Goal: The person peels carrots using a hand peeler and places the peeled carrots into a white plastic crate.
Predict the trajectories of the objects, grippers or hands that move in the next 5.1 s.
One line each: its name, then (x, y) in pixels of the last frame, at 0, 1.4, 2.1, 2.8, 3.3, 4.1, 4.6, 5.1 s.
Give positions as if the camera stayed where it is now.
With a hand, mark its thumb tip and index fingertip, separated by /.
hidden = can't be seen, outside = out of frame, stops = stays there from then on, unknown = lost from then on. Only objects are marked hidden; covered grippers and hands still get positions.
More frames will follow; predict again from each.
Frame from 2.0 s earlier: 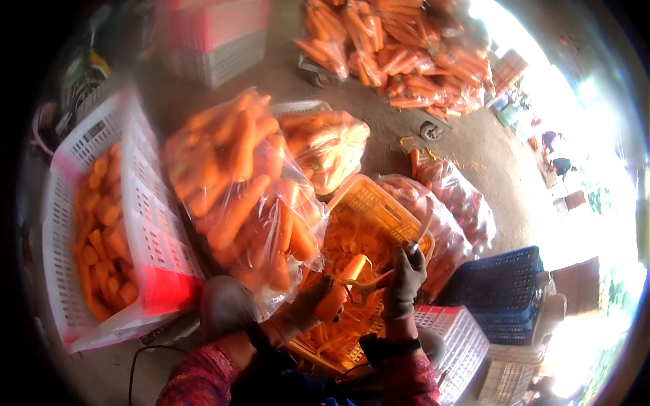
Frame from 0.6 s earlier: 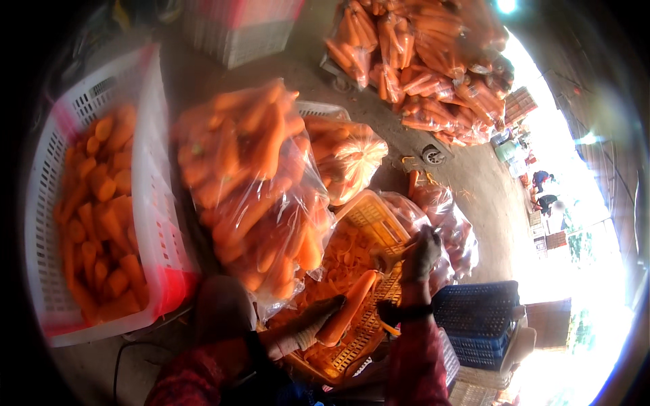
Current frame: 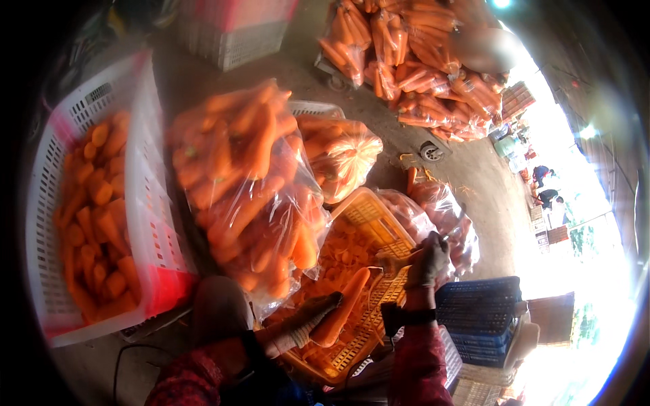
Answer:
hand peeler with curved knife blade: (421, 254) (416, 253) (378, 278) (411, 255) (408, 256) (385, 285) (403, 284) (378, 318)
thick carrot: (341, 308) (344, 316) (333, 302) (341, 313) (338, 314) (331, 306) (334, 317) (338, 335)
left hand: (336, 297)/(342, 307) (336, 298)/(348, 309) (328, 287)/(341, 297) (337, 298)/(349, 307) (330, 293)/(343, 298) (323, 287)/(338, 298) (343, 303)/(348, 313) (354, 337)/(355, 329)
right hand: (431, 234)/(425, 241) (423, 232)/(418, 235) (376, 268)/(372, 263) (419, 238)/(415, 241) (415, 243)/(411, 248) (381, 273)/(378, 281) (399, 276)/(403, 271) (364, 310)/(366, 305)

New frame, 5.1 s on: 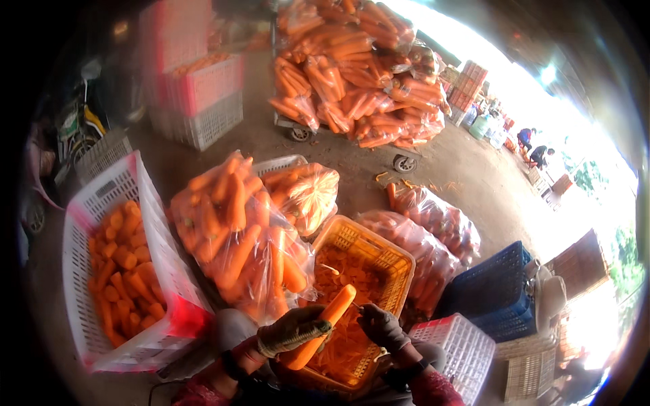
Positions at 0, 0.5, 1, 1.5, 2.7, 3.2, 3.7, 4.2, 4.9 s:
hand peeler with curved knife blade: (374, 318) (375, 308) (361, 331) (344, 330) (335, 326) (352, 309) (205, 315) (320, 249) (406, 295)
thick carrot: (319, 327) (334, 327) (314, 337) (308, 343) (307, 358) (286, 320) (162, 303) hidden hidden
left hand: (330, 325)/(335, 321) (321, 340)/(334, 316) (333, 341)/(328, 340) (327, 360)/(324, 351) (297, 325)/(325, 348) (293, 320)/(301, 325) (192, 341)/(193, 328) (95, 298)/(91, 283) (296, 306)/(292, 307)
right hand: (359, 314)/(360, 309) (370, 306)/(358, 300) (352, 337)/(360, 322) (342, 336)/(346, 328) (339, 321)/(343, 317) (344, 315)/(349, 308) (206, 314)/(196, 300) (301, 245)/(300, 248) (404, 286)/(395, 287)

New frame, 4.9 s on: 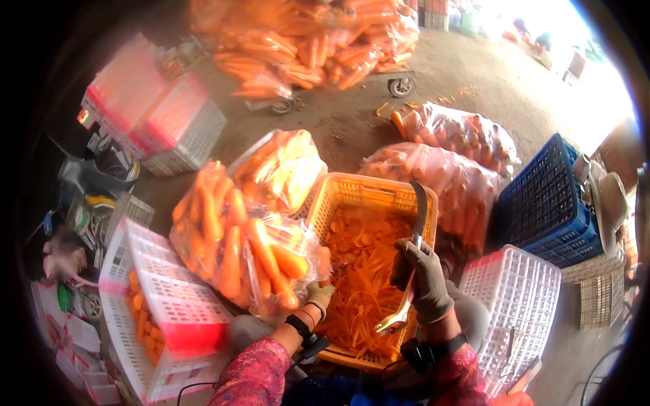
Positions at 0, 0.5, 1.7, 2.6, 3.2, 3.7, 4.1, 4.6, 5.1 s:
hand peeler with curved knife blade: (415, 254) (415, 257) (365, 282) (360, 266) (357, 237) (356, 230) (387, 209) (375, 220) (369, 232)
tapered carrot: (323, 266) (345, 281) (325, 282) (334, 295) (336, 296) (339, 297) (339, 298) (342, 298) (334, 299)
left hand: (327, 284)/(325, 285) (351, 283)/(352, 291) (315, 272)/(332, 275) (320, 292)/(335, 292) (317, 286)/(338, 290) (323, 289)/(341, 292) (326, 289)/(343, 285) (333, 287)/(348, 292) (318, 286)/(342, 290)
right hand: (408, 243)/(399, 247) (408, 248)/(401, 254) (363, 279)/(350, 287) (344, 264)/(345, 259) (351, 220)/(352, 236) (345, 220)/(346, 228) (380, 199)/(379, 196) (362, 218)/(367, 218) (356, 225)/(359, 224)

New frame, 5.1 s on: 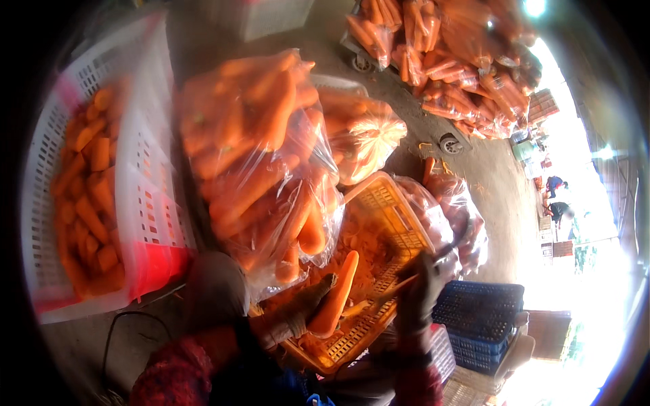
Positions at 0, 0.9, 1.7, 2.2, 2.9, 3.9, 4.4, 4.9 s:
hand peeler with curved knife blade: (422, 271) (433, 256) (415, 259) (392, 270) (430, 284) (436, 299) (421, 300) (433, 283)
tapered carrot: (334, 295) (333, 298) (332, 301) (342, 286) (376, 251) (382, 267) (347, 314) (328, 349)
left hand: (335, 277)/(348, 292) (338, 283)/(346, 294) (333, 286)/(343, 295) (342, 286)/(349, 295) (357, 255)/(355, 260) (366, 256)/(372, 268) (325, 315)/(334, 312) (313, 355)/(303, 340)
right hand: (419, 258)/(416, 257) (449, 241)/(434, 243) (419, 252)/(413, 249) (386, 259)/(383, 254) (431, 274)/(424, 272) (438, 290)/(435, 284) (419, 289)/(418, 279) (435, 274)/(429, 273)

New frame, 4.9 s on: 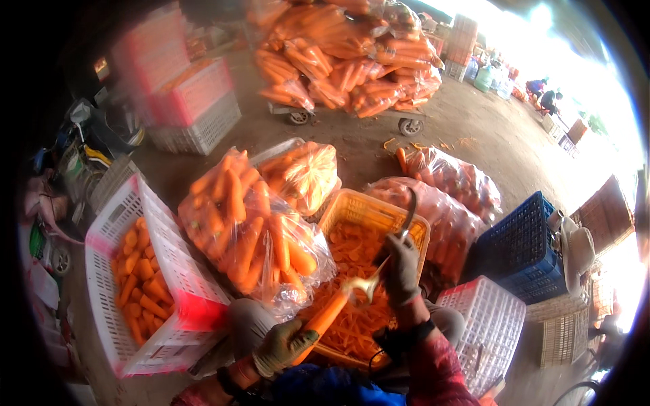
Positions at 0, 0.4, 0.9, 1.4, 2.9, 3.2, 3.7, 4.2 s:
hand peeler with curved knife blade: (397, 244) (406, 246) (369, 294) (358, 303) (365, 296) (363, 261) (195, 294) (322, 254)
tapered carrot: (319, 324) (326, 320) (315, 317) (334, 312) (317, 319) (317, 298) (140, 290) hidden
left hand: (315, 335)/(312, 330) (319, 337)/(308, 337) (298, 319)/(316, 323) (326, 344)/(327, 313) (343, 328)/(343, 308) (321, 330)/(322, 322) (169, 319)/(174, 318) (169, 310)/(154, 288)
right hand: (392, 236)/(389, 238) (399, 238)/(398, 238) (361, 298)/(366, 287) (347, 306)/(343, 305) (353, 305)/(351, 303) (342, 270)/(340, 255) (197, 298)/(191, 290) (308, 255)/(307, 253)

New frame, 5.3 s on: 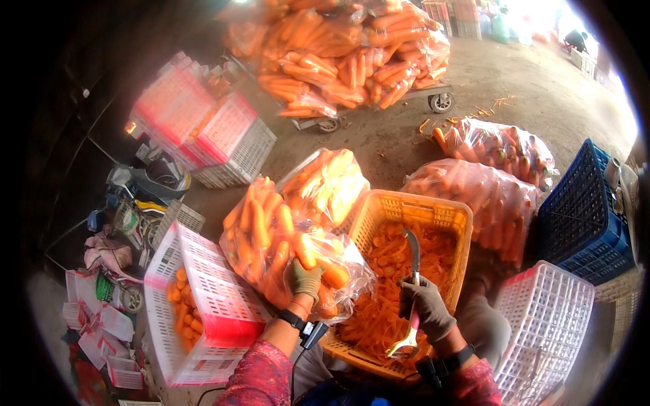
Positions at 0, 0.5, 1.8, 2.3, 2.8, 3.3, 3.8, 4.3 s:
hand peeler with curved knife blade: (415, 289) (377, 319) (382, 274) (400, 240) (408, 239) (394, 257) (390, 278) (388, 277)
tapered carrot: (304, 252) (314, 299) (285, 313) (312, 312) (338, 312) (340, 311) (345, 309) (337, 309)
left hand: (325, 265)/(310, 258) (349, 312)/(346, 285) (322, 314)/(340, 300) (343, 315)/(364, 306) (361, 306)/(377, 303) (363, 302)/(380, 301) (363, 295)/(382, 298) (357, 302)/(373, 304)
right hand: (404, 282)/(405, 288) (371, 309)/(361, 313) (370, 277)/(371, 270) (393, 219)/(398, 227) (401, 231)/(402, 238) (384, 253)/(387, 253) (380, 277)/(381, 275) (380, 269)/(378, 272)

